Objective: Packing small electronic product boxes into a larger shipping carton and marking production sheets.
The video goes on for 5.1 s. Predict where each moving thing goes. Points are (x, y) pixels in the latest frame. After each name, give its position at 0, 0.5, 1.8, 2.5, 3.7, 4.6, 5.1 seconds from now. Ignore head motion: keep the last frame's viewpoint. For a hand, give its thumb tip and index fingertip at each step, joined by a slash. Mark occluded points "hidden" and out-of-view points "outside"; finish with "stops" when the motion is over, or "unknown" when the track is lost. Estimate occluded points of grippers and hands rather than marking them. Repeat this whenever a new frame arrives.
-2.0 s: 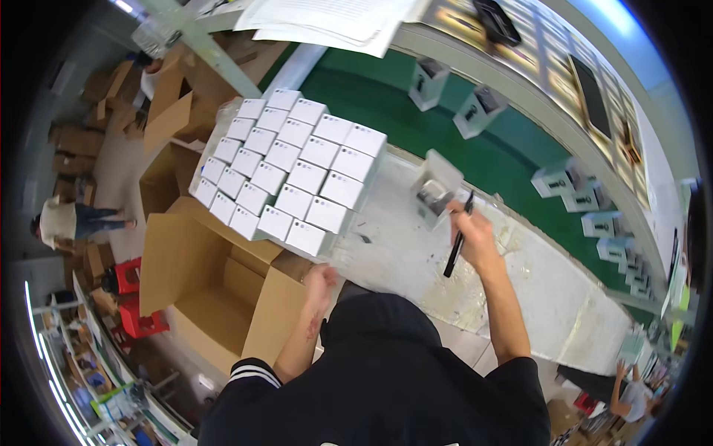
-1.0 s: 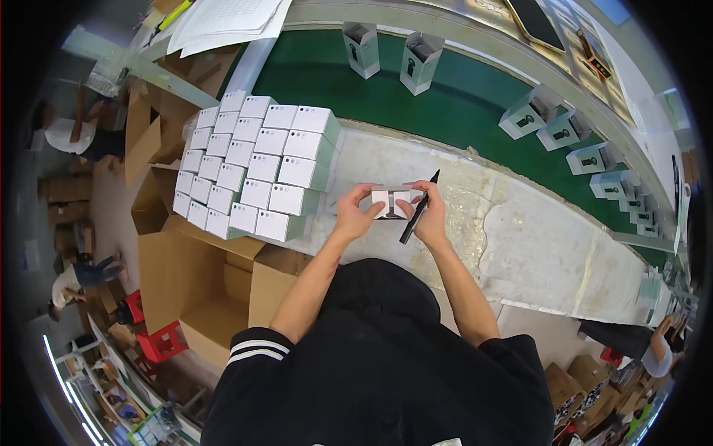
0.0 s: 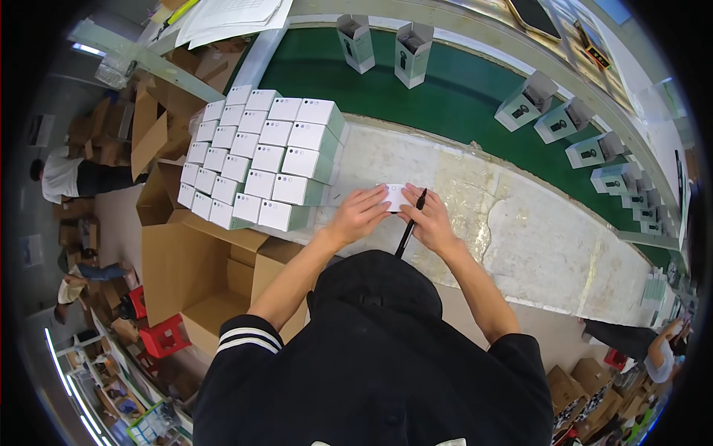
black marker pen: (411, 224) (415, 231) hidden (494, 155) (434, 227) (416, 218) (411, 226)
small white product box: (394, 198) (392, 203) (356, 135) stops
small white product box: (355, 43) (355, 43) hidden (387, 77) (398, 203) stops
small white product box: (412, 55) (412, 55) (381, 64) (461, 120) (510, 195) stops
left hand: (385, 215)/(388, 203) (382, 221)/(386, 210) (332, 57)/(324, 45) (376, 60)/(372, 57) (349, 207)/(352, 202) (382, 208)/(385, 191) (382, 220)/(388, 196)
right hand: (401, 217)/(403, 207) (412, 225)/(404, 216) (407, 56)/(414, 56) (487, 144)/(490, 151) (420, 213)/(426, 207) (414, 210)/(414, 199) (403, 222)/(406, 213)

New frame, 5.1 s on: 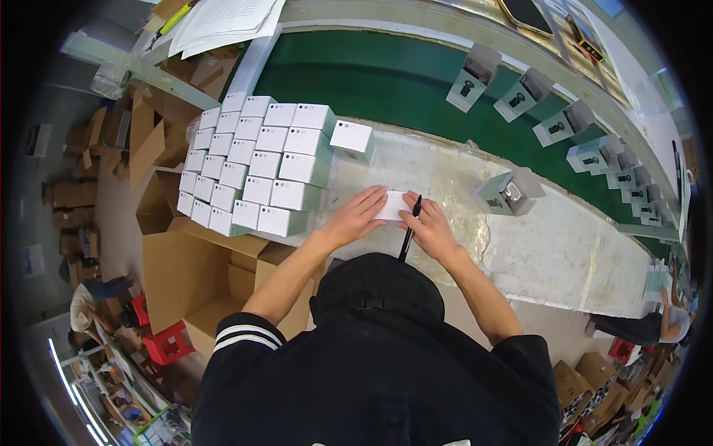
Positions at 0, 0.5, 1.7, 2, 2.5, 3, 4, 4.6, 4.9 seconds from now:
black marker pen: (410, 229) (410, 235) (423, 156) (380, 150) (378, 139) (397, 123) (380, 134) (532, 230) (514, 223)
small white product box: (352, 139) (352, 139) (352, 139) (350, 136) (349, 125) stops
small white product box: (392, 206) (391, 207) (351, 183) (345, 173) (344, 153) stops
left hand: (382, 223)/(387, 199) (382, 226)/(384, 218) (369, 203)/(341, 186) (364, 193)/(337, 170) (362, 174)/(344, 153) (358, 166)/(356, 143) (360, 167)/(358, 145) (375, 195)/(370, 171) (399, 222)/(397, 203)
right hand: (403, 225)/(405, 216) (406, 229)/(403, 222) (394, 138)/(390, 139) (360, 148)/(377, 130) (358, 144)/(372, 126) (374, 106)/(382, 99) (349, 139)/(357, 143) (538, 212)/(541, 219) (522, 208)/(525, 216)

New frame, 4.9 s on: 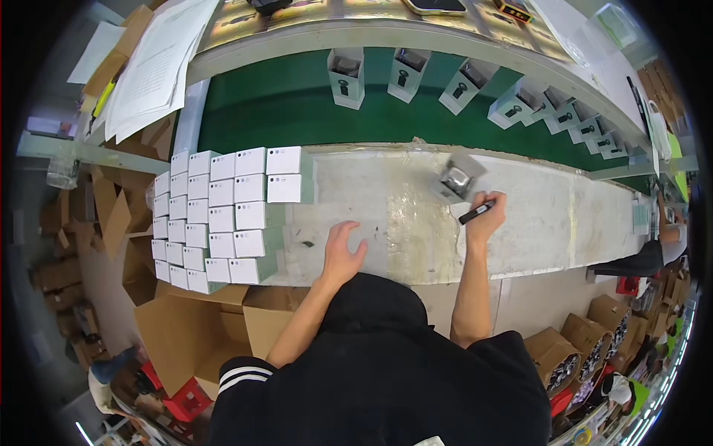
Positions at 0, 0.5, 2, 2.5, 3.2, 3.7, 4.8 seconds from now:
black marker pen: (478, 211) (425, 246) (400, 260) (405, 261) (410, 234) (443, 239) (279, 245)
small white product box: (458, 178) (368, 234) (372, 234) (374, 234) (365, 236) (317, 227) (286, 218)
left hand: (362, 241)/(355, 223) (361, 231)/(359, 216) (361, 251)/(362, 242) (357, 253)/(368, 242) (370, 250)/(369, 244) (313, 241)/(312, 233) (292, 267)/(269, 260)
right hand: (483, 193)/(488, 200) (399, 230)/(411, 232) (389, 253)/(384, 246) (392, 251)/(390, 245) (384, 221)/(383, 223) (421, 216)/(419, 214) (253, 244)/(251, 239)

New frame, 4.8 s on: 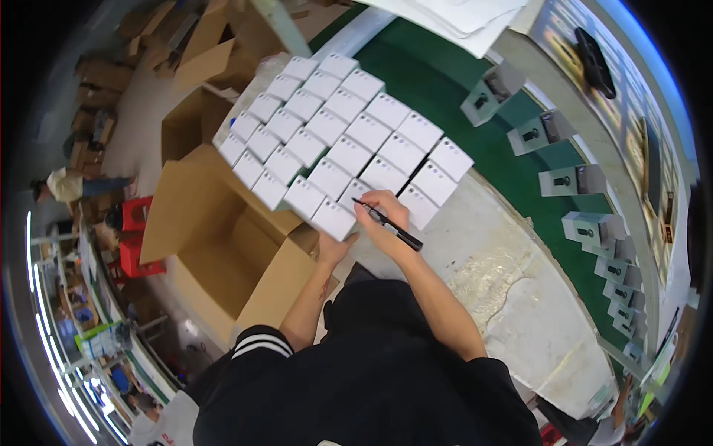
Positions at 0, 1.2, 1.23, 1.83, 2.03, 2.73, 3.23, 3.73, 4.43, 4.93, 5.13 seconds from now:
black marker pen: (390, 225) (498, 287) (494, 294) (483, 291) (473, 304) (468, 306) (463, 314) (487, 318) (499, 310) (500, 256) (514, 160)
small white product box: (490, 95) (479, 245) (477, 252) (448, 278) (450, 278) (458, 274) (461, 279) (459, 285) (453, 287) (402, 238) (397, 232)
left hand: (357, 235)/(339, 213) (413, 263)/(415, 252) (420, 262)/(421, 251) (447, 284)/(459, 268) (442, 281)/(453, 268) (442, 285)/(456, 274) (443, 289)/(453, 286) (439, 288)/(449, 285) (432, 290)/(440, 284) (377, 250)/(377, 246) (386, 268)/(376, 266)
right hand: (364, 204)/(367, 198) (499, 259)/(501, 273) (495, 267)/(498, 280) (466, 280)/(480, 265) (466, 289)/(472, 281) (458, 295)/(469, 287) (458, 298)/(465, 295) (480, 291)/(476, 291) (492, 283)/(484, 284) (497, 222)/(490, 219) (502, 136)/(503, 142)

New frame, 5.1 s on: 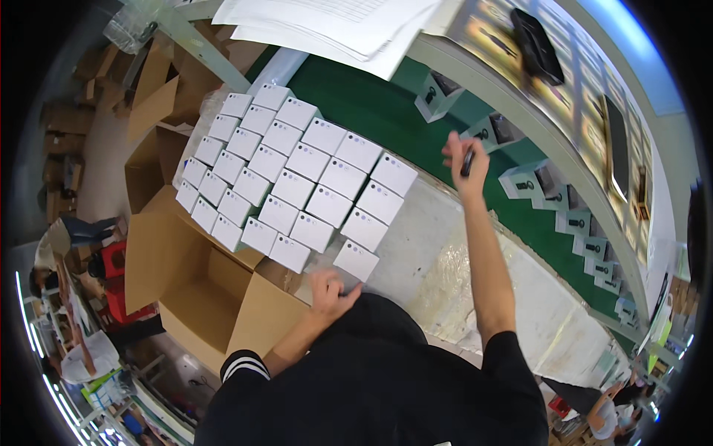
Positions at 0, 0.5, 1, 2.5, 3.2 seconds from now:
black marker pen: (468, 159) (476, 109) (481, 277) (427, 307) (452, 316)
small white product box: (438, 97) (432, 107) (444, 239) (415, 279) (418, 283)
left hand: (352, 287)/(342, 287) (356, 257)/(364, 254) (370, 284)/(373, 278) (400, 291)/(410, 280) (405, 295)/(407, 286)
right hand: (451, 137)/(455, 142) (460, 104)/(463, 108) (468, 256)/(469, 264) (417, 299)/(425, 293) (435, 293)/(437, 286)

